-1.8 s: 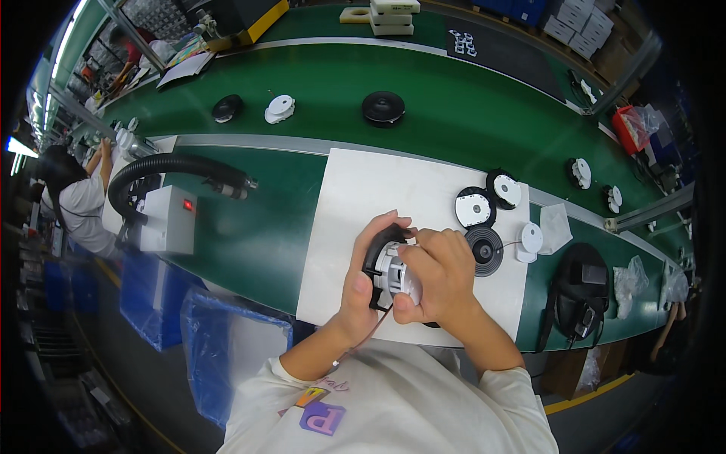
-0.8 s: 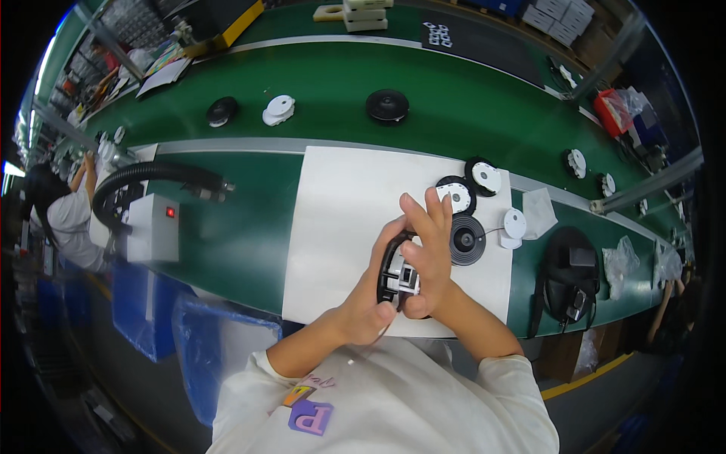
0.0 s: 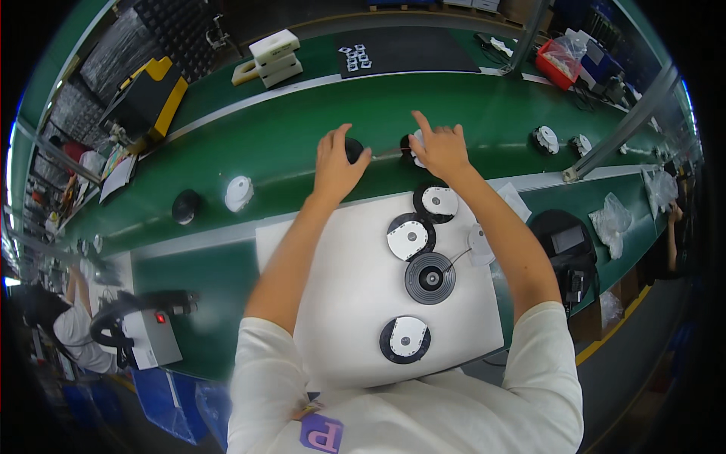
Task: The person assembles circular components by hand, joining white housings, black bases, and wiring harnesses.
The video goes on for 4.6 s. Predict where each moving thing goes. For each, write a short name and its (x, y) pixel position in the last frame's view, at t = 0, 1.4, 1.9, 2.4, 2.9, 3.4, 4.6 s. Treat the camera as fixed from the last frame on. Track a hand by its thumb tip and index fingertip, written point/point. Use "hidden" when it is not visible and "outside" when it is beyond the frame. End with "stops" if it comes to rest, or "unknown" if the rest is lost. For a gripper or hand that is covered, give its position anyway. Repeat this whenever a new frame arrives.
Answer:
black round base: (407, 148) (535, 161) stops
white housing with wire: (419, 148) (544, 159) stops
black round base: (352, 150) (212, 295) (236, 402) (242, 373) (244, 317) (267, 374) (331, 332)
white housing with wire: (480, 244) (358, 225) (234, 292) (233, 287) (321, 350) (310, 362) (347, 325)
left hand: (368, 150)/(349, 121) (203, 286)/(209, 270) (230, 389)/(228, 377) (229, 371)/(230, 338) (229, 308)/(232, 279) (256, 360)/(275, 308) (349, 348)/(334, 282)
right hand: (414, 141)/(418, 116) (362, 194)/(347, 171) (240, 260)/(230, 265) (244, 256)/(230, 275) (335, 292)/(297, 307) (322, 371)/(311, 334) (369, 345)/(335, 294)

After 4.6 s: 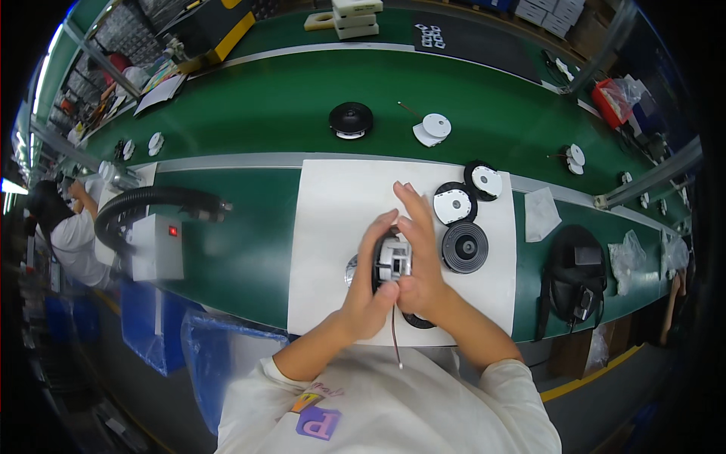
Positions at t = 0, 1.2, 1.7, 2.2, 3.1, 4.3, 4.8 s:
black round base: (380, 261) (584, 197) stops
white housing with wire: (396, 259) (595, 195) stops
black round base: (351, 119) (388, 212) (326, 223) (319, 235) (319, 233) (251, 307) (240, 298)
white housing with wire: (432, 128) (446, 140) (406, 140) (351, 173) (368, 206) (258, 212) (257, 208)
left hand: (391, 284)/(385, 219) (389, 247)/(399, 213) (353, 235)/(339, 206) (348, 240)/(335, 212) (349, 243)/(324, 205) (231, 300)/(245, 272) (220, 295)/(233, 268)
right hand: (417, 281)/(397, 220) (438, 127)/(457, 111) (402, 129)/(410, 104) (364, 135)/(344, 132) (380, 186)/(365, 180) (266, 190)/(252, 199) (266, 188)/(253, 199)

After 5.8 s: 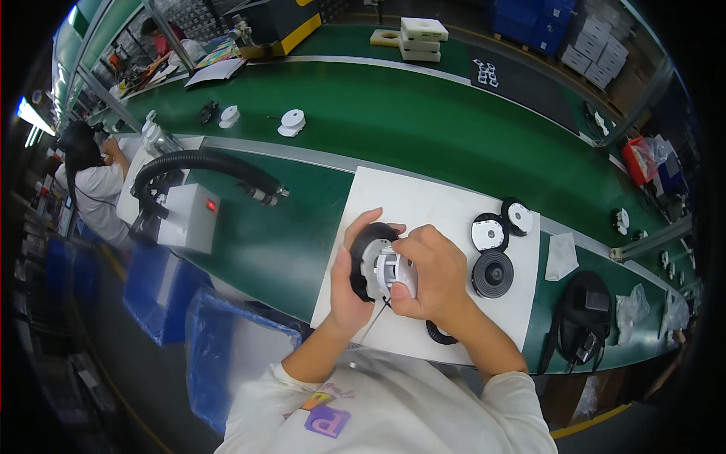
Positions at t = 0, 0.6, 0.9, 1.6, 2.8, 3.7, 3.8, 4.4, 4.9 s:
black round base: (369, 261) (384, 266) (389, 275) (406, 276) (410, 304) (380, 269) (384, 272) (398, 283) (405, 289)
white housing with wire: (396, 272) (400, 275) (408, 280) (420, 283) (423, 313) (467, 273) (457, 276) (416, 292) (421, 300)
left hand: (334, 242)/(379, 213) (362, 269)/(399, 224) (362, 271)/(407, 228) (381, 284)/(417, 227) (388, 335)/(428, 283) (363, 274)/(374, 233) (363, 273)/(378, 232) (391, 304)/(406, 250) (393, 302)/(423, 256)
right hand: (390, 286)/(395, 247) (388, 292)/(401, 259) (384, 304)/(368, 265) (413, 305)/(405, 271) (469, 291)/(445, 247) (440, 290)/(454, 246) (434, 292)/(445, 248) (401, 307)/(412, 276) (410, 319)/(398, 273)

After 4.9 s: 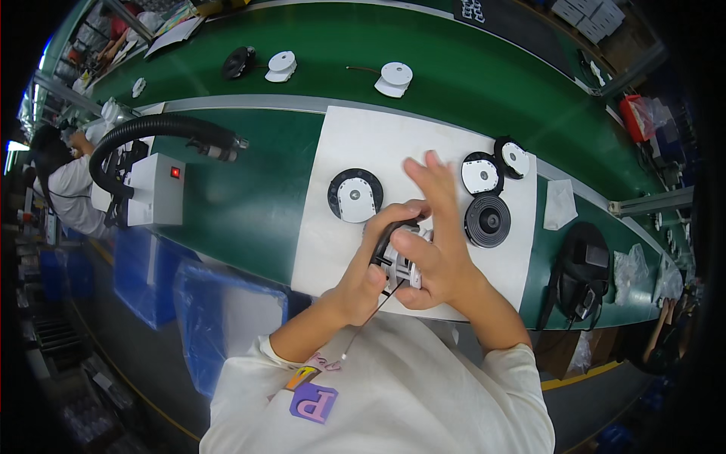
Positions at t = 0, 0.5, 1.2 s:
black round base: (386, 247) (394, 234) (361, 231)
white housing with wire: (406, 260) (411, 238) (387, 239)
left hand: (371, 266)/(407, 205) (391, 260)/(406, 193) (329, 217)/(381, 180)
right hand: (394, 284)/(375, 229) (419, 265)/(412, 207) (411, 288)/(431, 226)

